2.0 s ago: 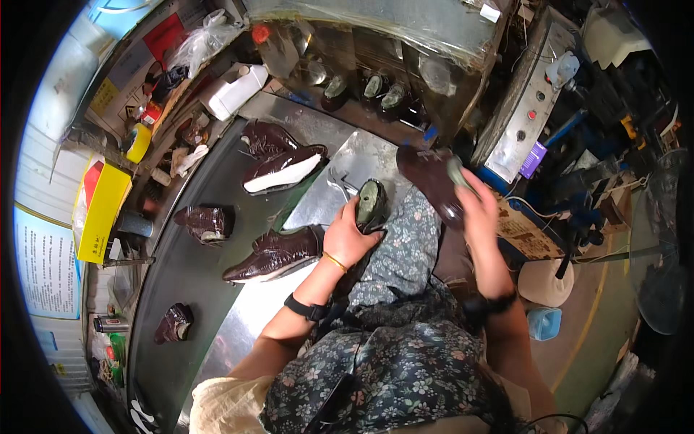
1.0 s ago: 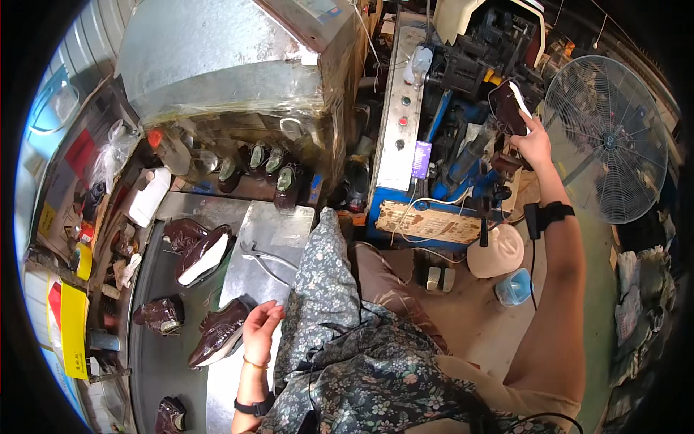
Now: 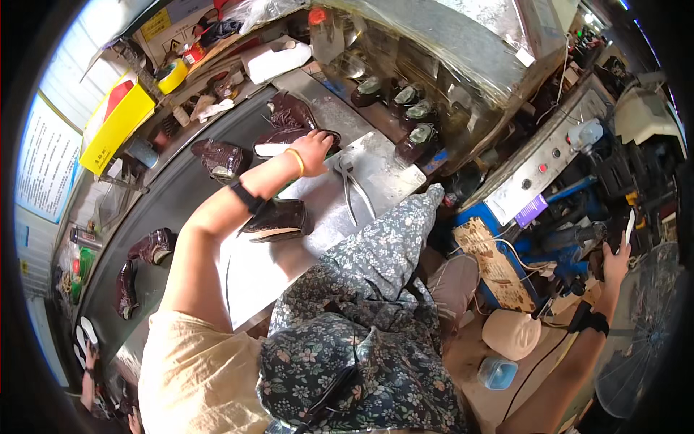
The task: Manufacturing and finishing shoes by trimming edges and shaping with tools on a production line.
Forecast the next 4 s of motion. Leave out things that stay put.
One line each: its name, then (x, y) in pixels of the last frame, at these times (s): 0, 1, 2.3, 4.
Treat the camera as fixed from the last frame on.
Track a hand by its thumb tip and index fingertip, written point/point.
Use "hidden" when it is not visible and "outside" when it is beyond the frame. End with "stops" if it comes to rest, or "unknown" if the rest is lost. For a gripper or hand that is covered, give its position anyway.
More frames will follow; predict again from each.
burgundy leather shoe on last: (621, 231) (611, 252) stops
burgundy leather shoe on last: (293, 143) (403, 251) (385, 269) (365, 288)
left hand: (324, 168)/(330, 140) (380, 267)/(381, 212) (401, 238)/(402, 217) (360, 295)/(389, 273)
right hand: (609, 243)/(626, 229) (442, 207)/(445, 189) (409, 249)/(396, 249) (387, 305)/(392, 286)

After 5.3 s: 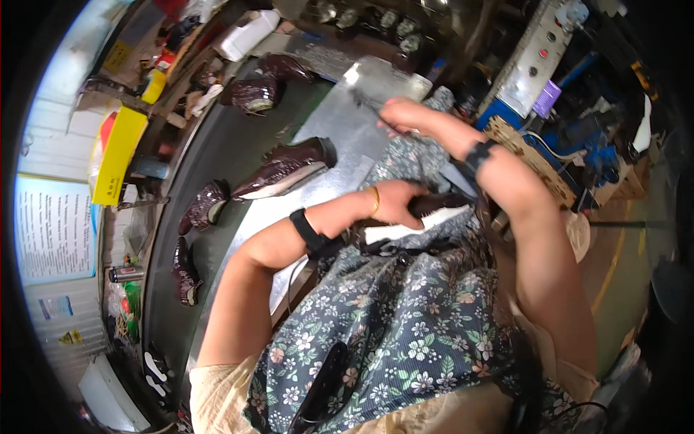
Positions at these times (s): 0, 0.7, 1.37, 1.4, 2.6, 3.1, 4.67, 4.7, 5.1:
burgundy leather shoe on last: (635, 125) (635, 125) (635, 125) (635, 125) (635, 125) (624, 94) (360, 40) (366, 28) (366, 28)
burgundy leather shoe on last: (418, 217) (434, 219) (436, 220) (436, 221) (349, 114) (353, 112) (330, 159) (330, 167) (397, 146)
metal lasting pliers: (370, 105) (486, 229) (485, 251) (486, 249) hidden (360, 92) stops
left hand: (419, 231)/(427, 194) (438, 229)/(452, 201) (454, 226)/(453, 211) (452, 226)/(453, 207) (382, 188)/(384, 177) (452, 159)/(458, 152) (309, 176)/(336, 170) (300, 185)/(333, 178) (355, 120)/(378, 121)
right hand: (379, 120)/(379, 120) (484, 246)/(488, 240) (485, 270)/(491, 261) (485, 274)/(490, 265) (518, 113)/(517, 98) (606, 129)/(629, 107) (361, 63)/(357, 42) (347, 76)/(340, 54) (414, 208)/(424, 164)

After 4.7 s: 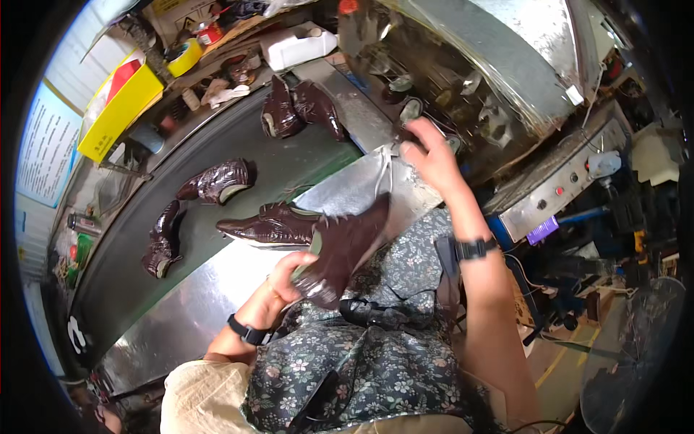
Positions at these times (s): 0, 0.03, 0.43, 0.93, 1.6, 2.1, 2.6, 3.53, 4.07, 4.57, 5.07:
burgundy leather shoe on last: (409, 117) (420, 107) stops
burgundy leather shoe on last: (342, 250) (340, 260) (407, 262) (634, 281) (619, 270) (631, 269) stops
burgundy leather shoe on last: (319, 107) (319, 107) (319, 107) (319, 107) (319, 107) (319, 107) (319, 107) (397, 285) (409, 289) (414, 286) (408, 284)
left hand: (313, 252)/(338, 252) (302, 260)/(334, 262) (378, 218)/(395, 220) (371, 259)/(378, 253) (395, 272)/(398, 267) (480, 187)/(497, 188) (357, 123)/(340, 113) (418, 271)/(415, 215) (430, 265)/(430, 227) (426, 252)/(432, 228) (422, 257)/(427, 233)
right hand: (408, 158)/(413, 133) (390, 168)/(393, 140) (396, 312)/(418, 273) (615, 299)/(636, 292) (600, 280)/(621, 276) (445, 280)/(418, 231) (399, 247)/(399, 231) (409, 247)/(416, 229) (428, 252)/(432, 231) (440, 278)/(431, 268) (419, 265)/(422, 269)

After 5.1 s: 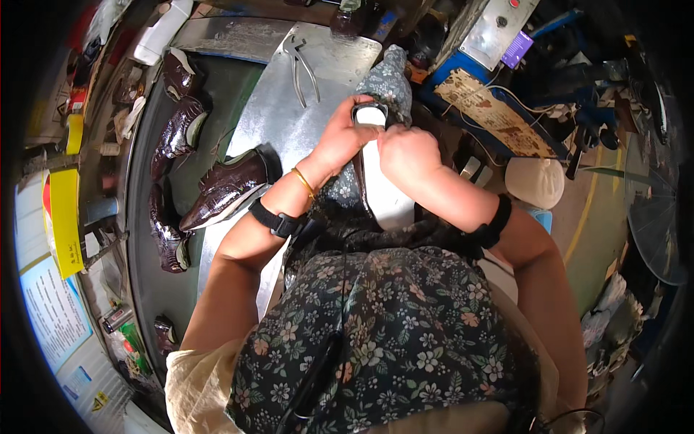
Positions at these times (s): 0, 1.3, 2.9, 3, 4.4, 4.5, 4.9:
burgundy leather shoe on last: (382, 168) (401, 194) (424, 204) (423, 203) (380, 191) (339, 149) (287, 107)
metal lasting pliers: (303, 71) (303, 71) (472, 207) (472, 207) (467, 173) (463, 148) (315, 83)
left hand: (380, 131)/(373, 102) (347, 173)/(352, 123) (427, 216)/(440, 176) (427, 215)/(442, 175) (427, 183)/(404, 168) (379, 124)/(343, 117) (351, 173)/(347, 147)
right hand: (384, 140)/(392, 143) (415, 199)/(392, 150) (476, 229)/(477, 227) (476, 227)/(478, 224) (463, 193)/(462, 200) (446, 179)/(457, 175) (376, 122)/(368, 106)

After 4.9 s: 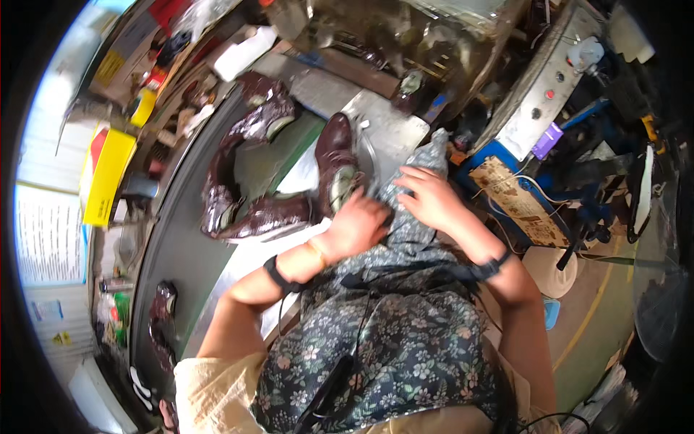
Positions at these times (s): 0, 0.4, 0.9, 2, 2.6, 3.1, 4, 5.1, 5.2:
burgundy leather shoe on last: (641, 190) (637, 173) (420, 200) (347, 59) stops
burgundy leather shoe on last: (338, 165) (331, 169) (331, 169) (348, 254) (618, 157) (629, 158) (633, 140) (623, 181) (623, 181)
burgundy leather shoe on last: (264, 122) (264, 122) (264, 122) (264, 122) (264, 122) (264, 122) (264, 122) (278, 119) (275, 119)
left hand: (382, 231)/(382, 210) (407, 245)/(409, 229) (403, 156)/(430, 155) (309, 222)/(335, 228) (375, 239)/(380, 225) (391, 254)/(394, 238) (285, 136)/(286, 105) (251, 136)/(235, 123) (249, 137)/(233, 125)
right hand: (409, 193)/(405, 179) (616, 190)/(639, 179) (479, 247)/(494, 182) (376, 262)/(352, 225) (600, 193)/(622, 174) (611, 168)/(628, 152) (629, 150)/(634, 137) (479, 242)/(478, 236) (478, 236)/(477, 230)

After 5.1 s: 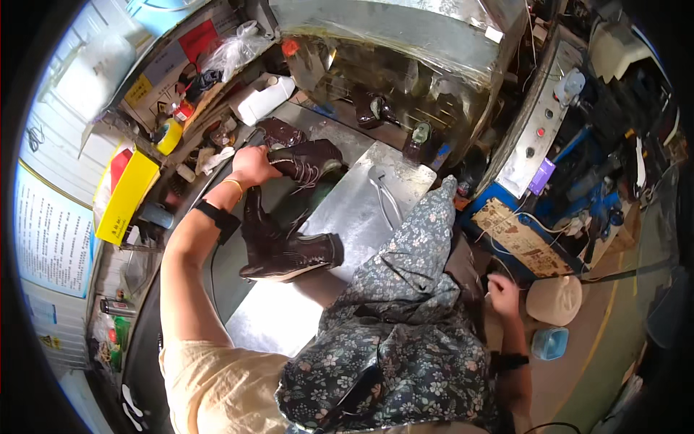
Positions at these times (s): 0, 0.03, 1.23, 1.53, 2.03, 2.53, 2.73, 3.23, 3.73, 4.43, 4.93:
burgundy leather shoe on last: (304, 162) (302, 161) (469, 310) (456, 262) (424, 267) (427, 264) (425, 268) (424, 281) (425, 274) (409, 267) (400, 306)
metal lasting pliers: (385, 199) (385, 199) (385, 199) (385, 199) (385, 199) (385, 199) (385, 199) (385, 199) (385, 199) (385, 199) (373, 191)
left hand: (277, 174)/(263, 160) (276, 175)/(261, 162) (425, 324)/(459, 272) (448, 265)/(433, 219) (437, 249)/(428, 212) (436, 228)/(438, 204) (431, 224)/(438, 206) (425, 246)/(422, 227) (429, 235)/(426, 218) (409, 266)/(400, 246) (416, 291)/(397, 283)
right hand: (491, 283)/(490, 278) (490, 278)/(489, 272) (474, 293)/(470, 274) (491, 229)/(491, 202) (432, 233)/(430, 214) (435, 255)/(450, 223) (447, 252)/(447, 230) (448, 252)/(423, 259) (438, 261)/(426, 254) (422, 256)/(428, 254) (375, 218)/(382, 204)

